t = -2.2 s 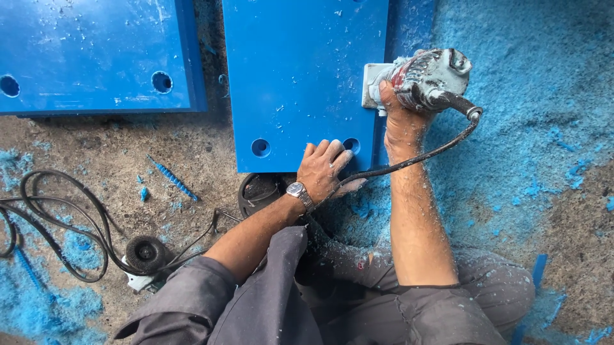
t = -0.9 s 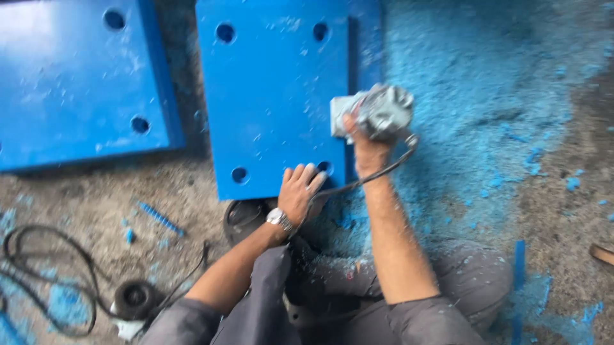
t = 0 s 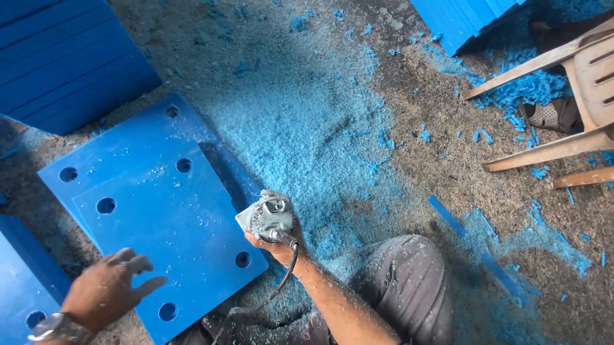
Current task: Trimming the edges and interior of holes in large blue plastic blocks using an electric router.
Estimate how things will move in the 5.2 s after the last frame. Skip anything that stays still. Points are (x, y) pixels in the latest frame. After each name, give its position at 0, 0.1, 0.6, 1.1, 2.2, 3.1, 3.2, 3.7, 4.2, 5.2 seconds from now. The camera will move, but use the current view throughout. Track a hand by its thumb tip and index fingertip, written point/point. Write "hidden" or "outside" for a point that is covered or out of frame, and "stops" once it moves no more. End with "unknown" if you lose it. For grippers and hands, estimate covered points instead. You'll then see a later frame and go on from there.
corded electric trim router: (268, 218) (269, 219) (276, 225) (284, 221) (272, 211) (266, 200) (266, 199) (264, 197) (263, 194) (261, 186)
left hand: (162, 285)/(147, 273) (136, 272)/(118, 263) (184, 205)/(148, 165) (197, 185)/(158, 159) (169, 167)/(150, 155) stops
right hand: (246, 239)/(266, 196) (249, 241)/(266, 199) (255, 249)/(272, 204) (259, 244)/(273, 204) (247, 232)/(263, 193) (241, 221)/(258, 183) (241, 222)/(257, 183) (240, 220)/(257, 181) (237, 216)/(254, 178) (235, 208)/(252, 172)

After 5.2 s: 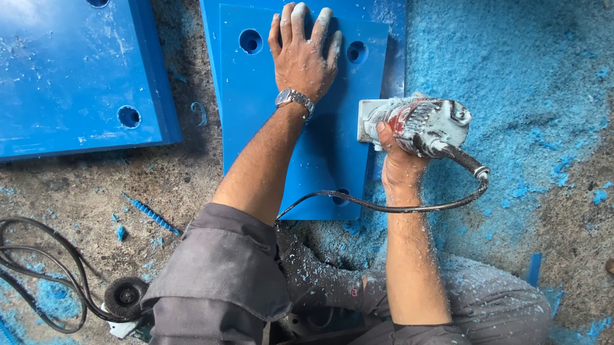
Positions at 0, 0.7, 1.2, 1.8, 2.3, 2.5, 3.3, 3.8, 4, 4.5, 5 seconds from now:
corded electric trim router: (419, 125) (422, 116) (425, 110) (426, 102) (429, 95) (430, 92) (434, 79) (436, 72) (437, 68) (439, 60) (443, 53)
right hand: (379, 129)/(419, 103) (381, 121)/(422, 94) (383, 116)/(422, 92) (384, 109)/(421, 85) (386, 101)/(427, 77) (386, 99)/(427, 73) (388, 88)/(434, 59) (389, 82)/(435, 56) (391, 78)/(437, 52) (393, 71)/(436, 45) (395, 66)/(443, 41)

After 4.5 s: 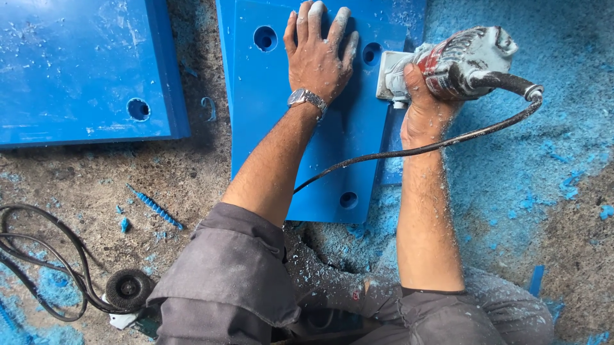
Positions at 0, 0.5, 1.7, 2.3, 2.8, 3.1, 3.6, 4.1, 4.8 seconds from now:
corded electric trim router: (453, 65) (457, 58) (462, 41) (468, 32) (470, 25) (472, 22) (469, 16) (470, 12) (471, 8)
right hand: (407, 74)/(450, 51) (409, 70)/(456, 48) (415, 55)/(461, 33) (419, 46)/(471, 24) (421, 40)/(476, 18) (420, 37)/(474, 13) (421, 30)/(473, 6) (422, 25)/outside (424, 22)/outside

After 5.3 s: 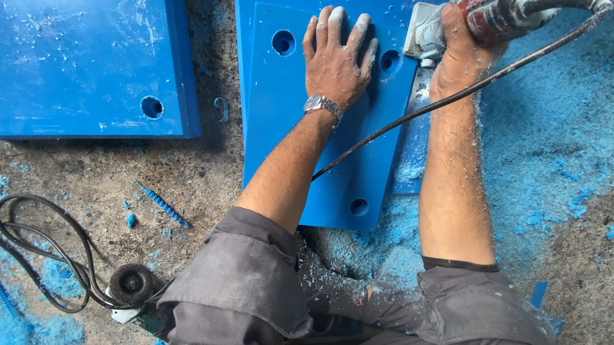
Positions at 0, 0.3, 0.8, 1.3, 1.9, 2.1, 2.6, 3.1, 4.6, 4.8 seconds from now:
corded electric trim router: (490, 16) (493, 12) (510, 130) (483, 230) (442, 234) (447, 233) (429, 229) (419, 223) (427, 222) (428, 220)
blue plastic block with four holes: (326, 125) (326, 125) (318, 131) (325, 126) (295, 121) (295, 122) (298, 128) stops
left hand: (373, 45)/(365, 17) (373, 46)/(366, 17) (401, 115)/(387, 74) (382, 186)/(409, 152) (367, 198)/(367, 174) (371, 196)/(366, 174) (365, 225)/(369, 180) (374, 234)/(377, 189) (361, 95)/(349, 66) (364, 81)/(355, 59)
right hand: (446, 27)/(499, 8) (450, 20)/outside (469, 124)/(524, 110) (446, 228)/(494, 211) (409, 235)/(448, 211) (413, 233)/(451, 211) (394, 230)/(431, 204) (385, 227)/(414, 204) (393, 224)/(422, 199) (394, 222)/(422, 200)

